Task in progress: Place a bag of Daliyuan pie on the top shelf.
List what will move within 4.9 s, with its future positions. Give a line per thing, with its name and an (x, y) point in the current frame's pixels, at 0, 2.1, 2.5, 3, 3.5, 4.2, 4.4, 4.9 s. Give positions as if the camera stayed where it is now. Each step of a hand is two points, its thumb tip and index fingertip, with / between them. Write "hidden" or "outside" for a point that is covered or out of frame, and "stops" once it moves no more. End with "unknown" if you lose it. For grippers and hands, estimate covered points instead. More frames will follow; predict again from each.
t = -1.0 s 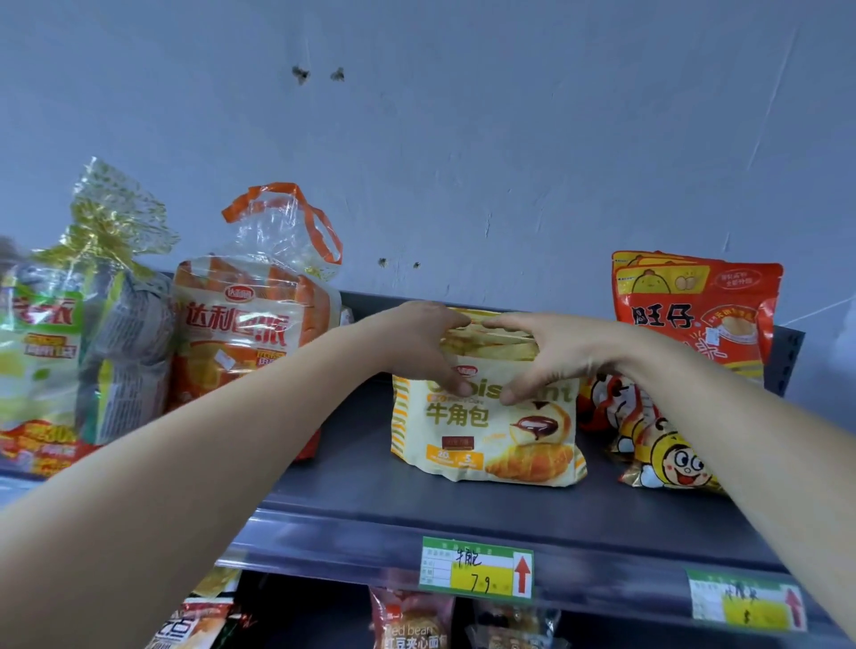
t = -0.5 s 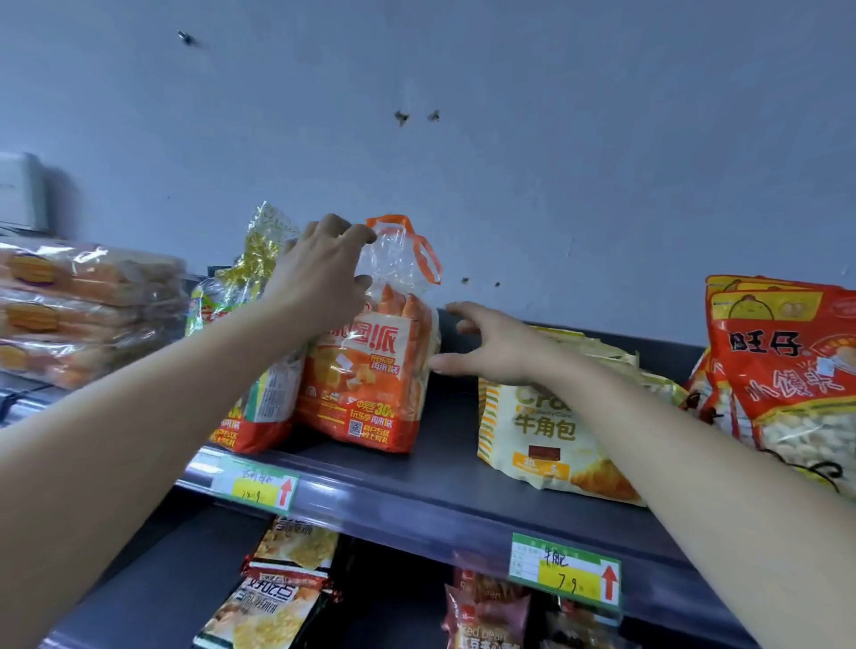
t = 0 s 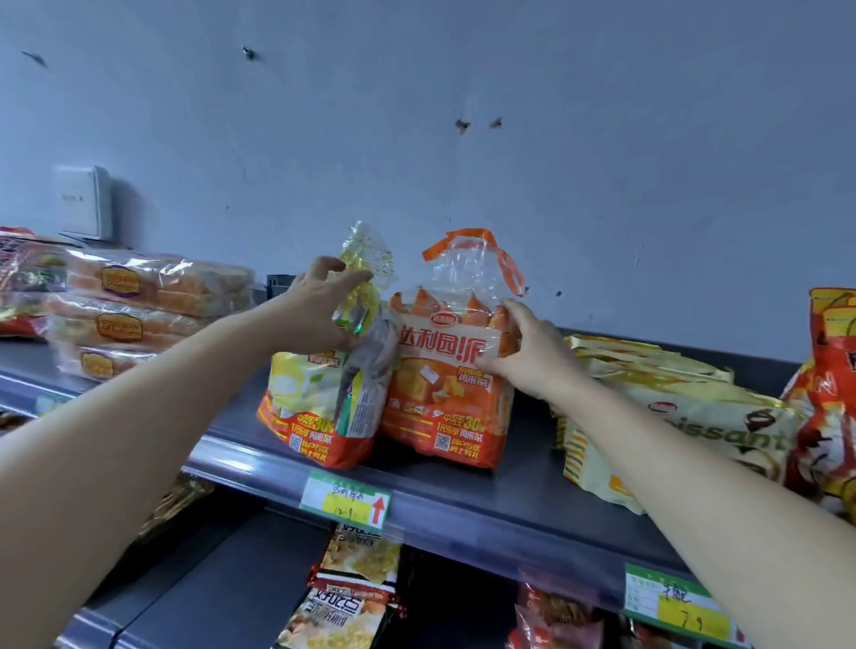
green Daliyuan pie bag with gold top: (328, 375) (400, 406) (416, 379) (414, 377) (415, 381) (403, 377) stops
orange Daliyuan pie bag: (448, 375) (476, 324) (481, 314) (470, 310) (457, 306) (437, 295) stops
left hand: (363, 344)/(367, 273) (409, 368)/(410, 281) (426, 351)/(404, 294) (399, 351)/(373, 264) (390, 358)/(382, 291) (392, 330)/(379, 270) (394, 319)/(375, 270) (383, 341)/(357, 280)
right hand: (471, 356)/(501, 295) (486, 331)/(484, 336) (499, 315)/(494, 309) (498, 279)/(470, 305) (480, 262)/(450, 278) (425, 312)/(430, 288) (417, 343)/(441, 286) (421, 340)/(445, 289)

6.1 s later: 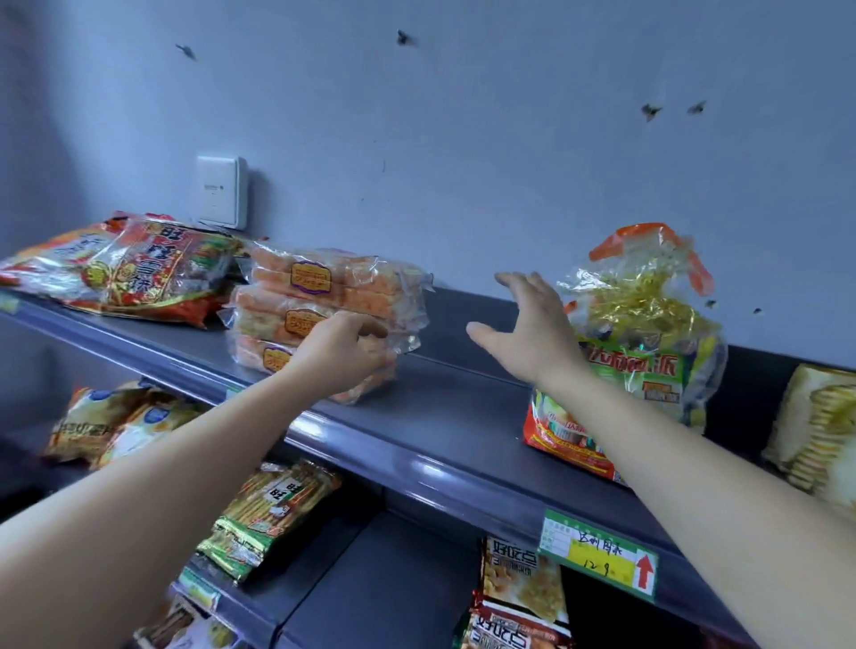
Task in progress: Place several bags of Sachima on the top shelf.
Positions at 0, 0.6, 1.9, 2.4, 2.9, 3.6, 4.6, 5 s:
purple-label Sachima pack: (334, 281) (325, 279) (405, 266) (451, 285) (433, 361) (433, 361) hidden hidden
red-label Sachima pack: (314, 321) (314, 321) (344, 331) (349, 313) (398, 303) (409, 249) (409, 333) (408, 328)
purple-label Sachima pack: (301, 364) (301, 364) (301, 364) (301, 364) (301, 364) (301, 364) (301, 364) (329, 365)
left hand: (395, 353)/(387, 332) (274, 280)/(245, 270) (323, 285)/(301, 281) (321, 272)/(313, 256) (363, 267)/(355, 254) (364, 255)/(342, 253) (360, 316)/(340, 298) (324, 315)/(316, 316)
right hand: (470, 318)/(496, 271) (369, 266)/(400, 304) (432, 251)/(457, 243) (446, 291)/(467, 283) (495, 269)/(473, 301) (419, 260)/(470, 285) (409, 317)/(427, 291) (405, 319)/(427, 297)

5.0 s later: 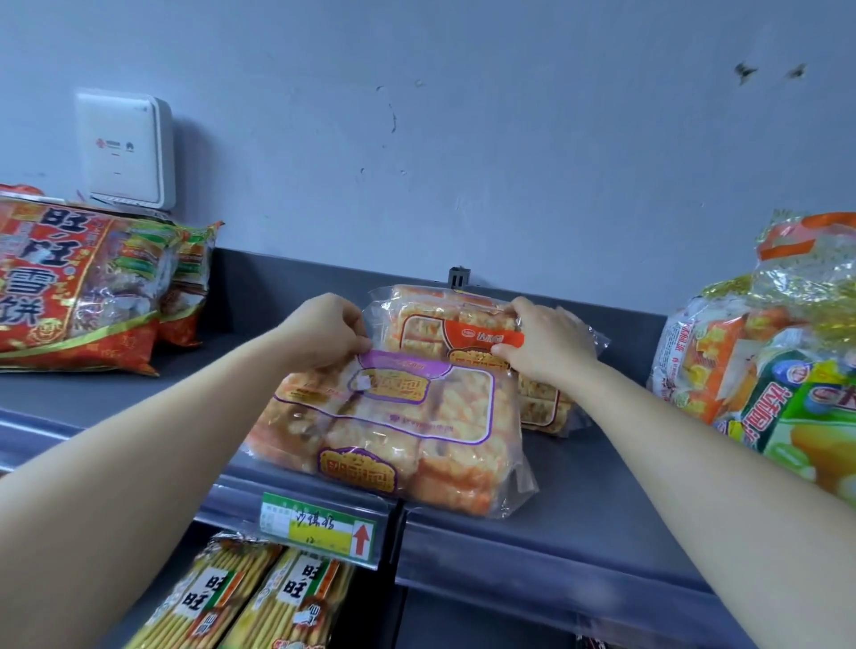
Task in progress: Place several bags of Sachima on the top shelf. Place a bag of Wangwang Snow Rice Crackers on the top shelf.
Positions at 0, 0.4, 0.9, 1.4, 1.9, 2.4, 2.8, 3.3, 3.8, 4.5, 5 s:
red-label Sachima pack: (481, 351) (560, 380) (477, 309) (447, 301) (419, 296) hidden hidden hidden hidden hidden hidden
purple-label Sachima pack: (395, 422) (439, 372) (434, 376) (425, 375) (427, 376) (428, 369) (469, 350) stops
red Wangwang snow cracker bag: (60, 288) (60, 288) (60, 288) (60, 288) (60, 288) (60, 288) (60, 288) (72, 290) (106, 288) (146, 288) (122, 282)
red Wangwang snow cracker bag: (190, 284) (190, 284) (190, 284) (190, 284) (190, 284) (190, 284) (190, 284) (187, 298) (185, 312) (208, 296) (188, 326)
left hand: (369, 344)/(363, 348) (403, 304)/(390, 299) (410, 347)/(393, 281) (395, 346)/(378, 300) (337, 379)/(365, 292) (310, 364)/(316, 279) (121, 352)/(123, 301) (8, 310)/outside (15, 308)/outside (74, 310)/(30, 211) (44, 302)/(26, 216)
right hand: (486, 341)/(506, 308) (536, 286)/(553, 295) (490, 277)/(481, 306) (490, 270)/(458, 310) (471, 383)/(459, 317) (412, 349)/(441, 282) (195, 337)/(225, 290) (80, 292)/(109, 291) (186, 283)/(190, 281) (244, 282)/(227, 279) (231, 187)/(229, 182)

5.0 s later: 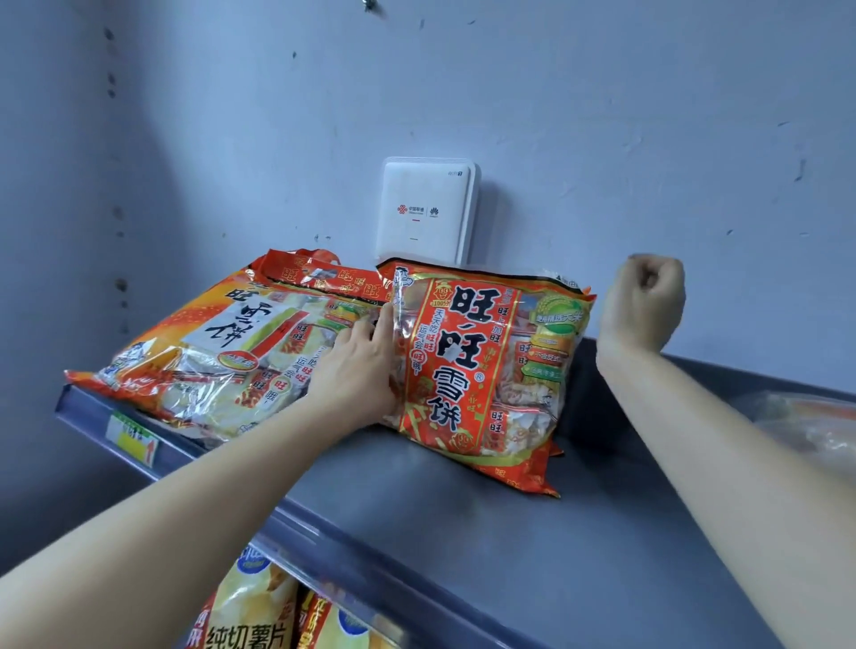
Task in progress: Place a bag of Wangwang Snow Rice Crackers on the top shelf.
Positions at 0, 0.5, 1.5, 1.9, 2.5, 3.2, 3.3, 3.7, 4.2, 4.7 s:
red Wangwang snow cracker bag: (468, 375) (463, 363) (463, 363) (463, 363) (463, 363) (463, 363) (463, 363) (463, 376) (435, 372) (445, 368)
large orange Wangwang snow cracker bag: (241, 351) (251, 355) (257, 347) (261, 308) (302, 291) (325, 299) (319, 297) (325, 293) (319, 287) (319, 287)
left hand: (391, 392)/(386, 297) (266, 328)/(236, 294) (217, 302)/(201, 291) (210, 283)/(185, 261) (258, 292)/(228, 259) (278, 322)/(248, 259) (285, 324)/(251, 260) (306, 335)/(299, 273) (329, 373)/(317, 300) (357, 410)/(357, 368)
right hand: (636, 268)/(629, 261) (322, 254)/(334, 251) (380, 301)/(401, 303) (364, 274)/(364, 260) (345, 170)/(359, 201) (358, 191)/(394, 181) (344, 214)/(403, 180) (417, 296)/(407, 287) (378, 287)/(393, 254) (388, 407)/(439, 319)

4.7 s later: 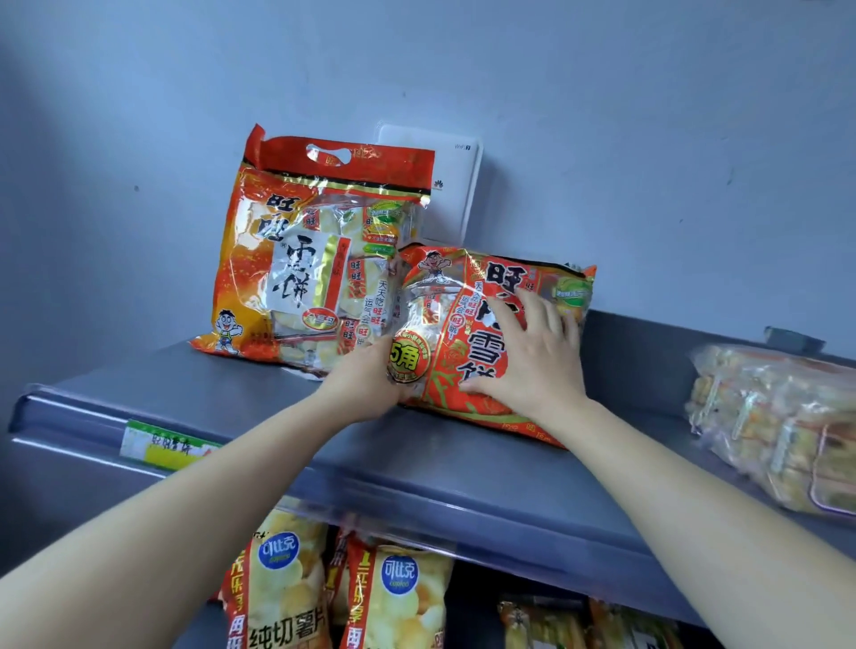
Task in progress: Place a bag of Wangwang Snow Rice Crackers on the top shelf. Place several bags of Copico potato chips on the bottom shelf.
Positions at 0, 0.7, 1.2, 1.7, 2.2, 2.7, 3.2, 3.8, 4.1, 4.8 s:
yellow Copico chip bag: (397, 599) (397, 599) (397, 599) (398, 625) (376, 599) (377, 609) (371, 590) (392, 560) stops
yellow Copico chip bag: (278, 589) (278, 589) (278, 589) (276, 599) (251, 574) (248, 588) (248, 588) (248, 588) (248, 588) (195, 607)
yellow Copico chip bag: hidden (381, 521) (381, 521) (381, 521) (381, 521) (381, 521) (393, 496) (404, 491) stops
yellow Copico chip bag: hidden hidden (281, 504) (281, 504) (281, 504) (281, 504) (281, 504) (281, 504) (281, 504) (255, 500)
left hand: (419, 388)/(399, 346) (389, 497)/(385, 479) outside outside/(253, 613) (256, 615)/(213, 567) (370, 646)/(307, 561) (371, 639)/(317, 557) (366, 608)/(335, 533) (267, 579)/(208, 523) (220, 596)/(144, 569)
right hand: (456, 382)/(494, 296) (461, 533)/(461, 457) outside outside/(436, 605) (368, 639)/(388, 628) (416, 563)/(420, 573) (417, 527)/(403, 535) (452, 502)/(447, 494) (310, 496)/(322, 493) (227, 524)/(257, 536)

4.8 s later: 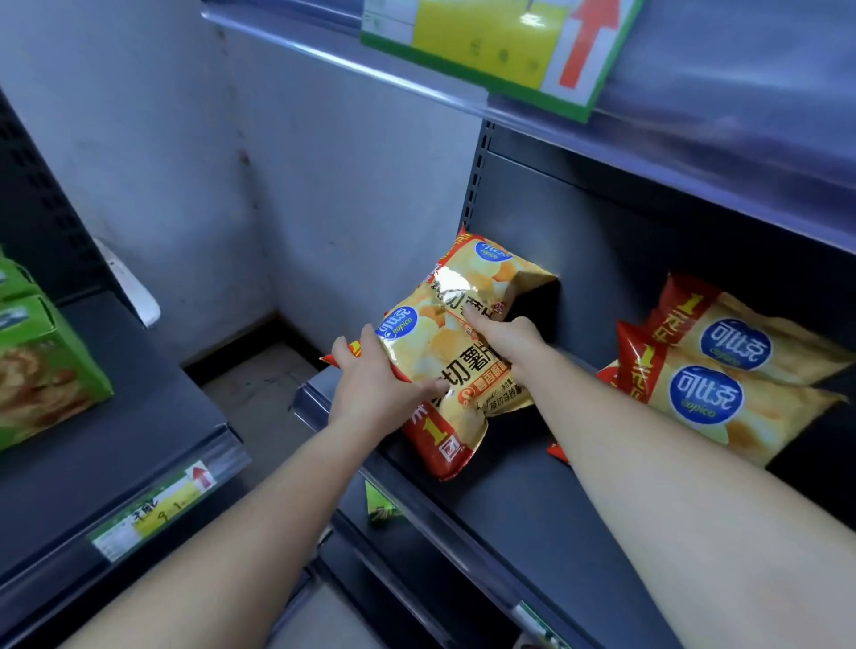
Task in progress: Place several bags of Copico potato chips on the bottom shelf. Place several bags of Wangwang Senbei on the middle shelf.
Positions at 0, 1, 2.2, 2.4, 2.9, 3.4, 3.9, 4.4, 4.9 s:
yellow Copico chip bag: (695, 422) (695, 422) (687, 460) (688, 459) (677, 413) (694, 427) (685, 419) stops
yellow Copico chip bag: (421, 381) (487, 322) (510, 333) (509, 335) (503, 327) (503, 327) (503, 327) hidden hidden
yellow Copico chip bag: (488, 288) (574, 290) (572, 268) (572, 268) (572, 268) (572, 268) (572, 268) hidden hidden
left hand: (448, 381)/(371, 320) (490, 371)/(464, 265) (503, 383)/(466, 274) (528, 388)/(494, 277) (635, 492)/(626, 370) (669, 471)/(656, 367) outside outside outside
right hand: (456, 303)/(482, 331) (562, 360)/(584, 331) (634, 347)/(669, 312) (673, 410)/(702, 345) (692, 373)/(700, 363) (752, 467)/(792, 407) outside outside outside

